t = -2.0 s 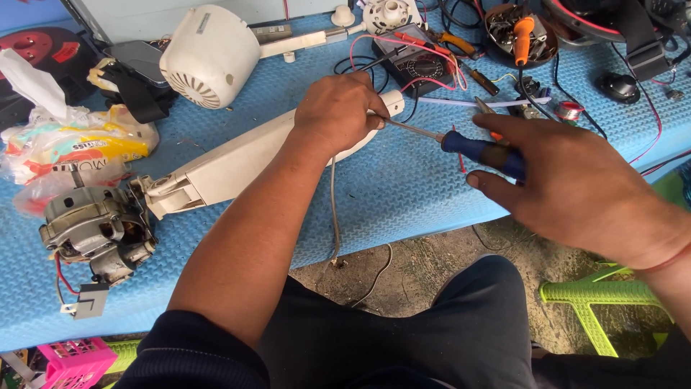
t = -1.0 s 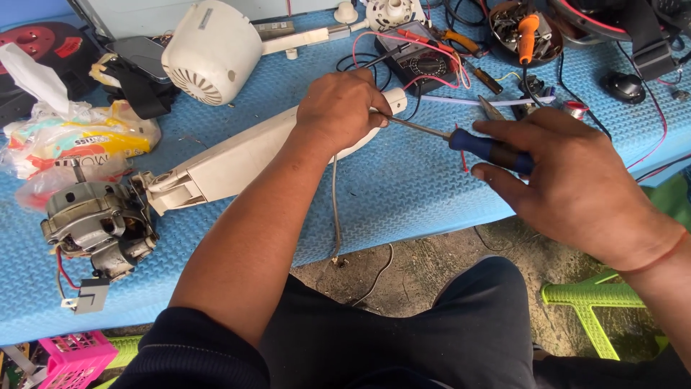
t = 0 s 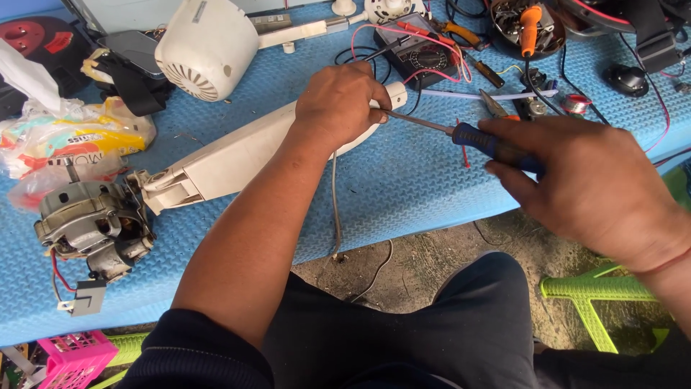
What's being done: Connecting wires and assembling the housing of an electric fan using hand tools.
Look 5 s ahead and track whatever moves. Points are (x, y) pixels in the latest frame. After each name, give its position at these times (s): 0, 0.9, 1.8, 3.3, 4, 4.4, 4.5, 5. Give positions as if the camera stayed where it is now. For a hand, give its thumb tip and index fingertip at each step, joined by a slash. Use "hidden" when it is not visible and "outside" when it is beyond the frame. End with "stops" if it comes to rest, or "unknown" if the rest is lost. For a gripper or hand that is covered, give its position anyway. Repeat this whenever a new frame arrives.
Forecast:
blue-handled screwdriver: (466, 135) (470, 141) (463, 145) (471, 140) (462, 131) (452, 129) (453, 129) (475, 130)
right hand: (500, 158)/(480, 144) (494, 149)/(502, 125) (507, 178)/(477, 158) (483, 163)/(506, 149) (493, 151)/(469, 121) (491, 152)/(457, 126) (492, 150)/(457, 126) (505, 134)/(496, 144)

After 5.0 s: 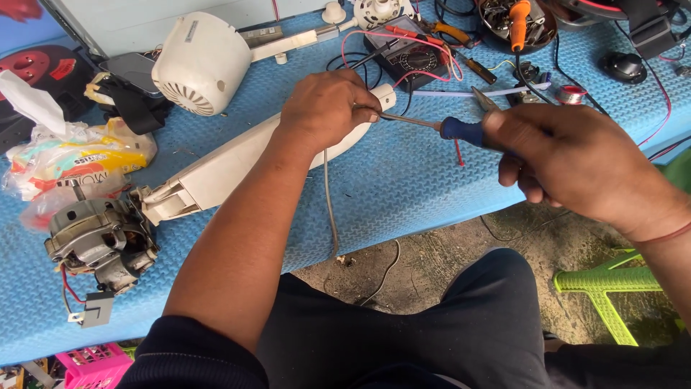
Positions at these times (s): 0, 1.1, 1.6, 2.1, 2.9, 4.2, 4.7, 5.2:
blue-handled screwdriver: (456, 129) (445, 133) (447, 128) (446, 125) (501, 154) (433, 136) (417, 137) (417, 137)
white fan stand housing with motor: (227, 171) (226, 174) (226, 172) (224, 173) (229, 171) (225, 177) (217, 178) (212, 184)
left hand: (376, 116)/(379, 109) (355, 96)/(367, 78) (354, 78)/(364, 75) (351, 77)/(363, 77) (353, 83)/(361, 71) (215, 210)/(176, 174) (196, 212)/(163, 180) (193, 211)/(161, 180)
right hand: (485, 131)/(479, 141) (464, 156)/(466, 121) (466, 156)/(458, 115) (473, 146)/(459, 117) (508, 181)/(523, 156) (439, 152)/(442, 129) (262, 209)/(218, 156) (262, 195)/(204, 161)

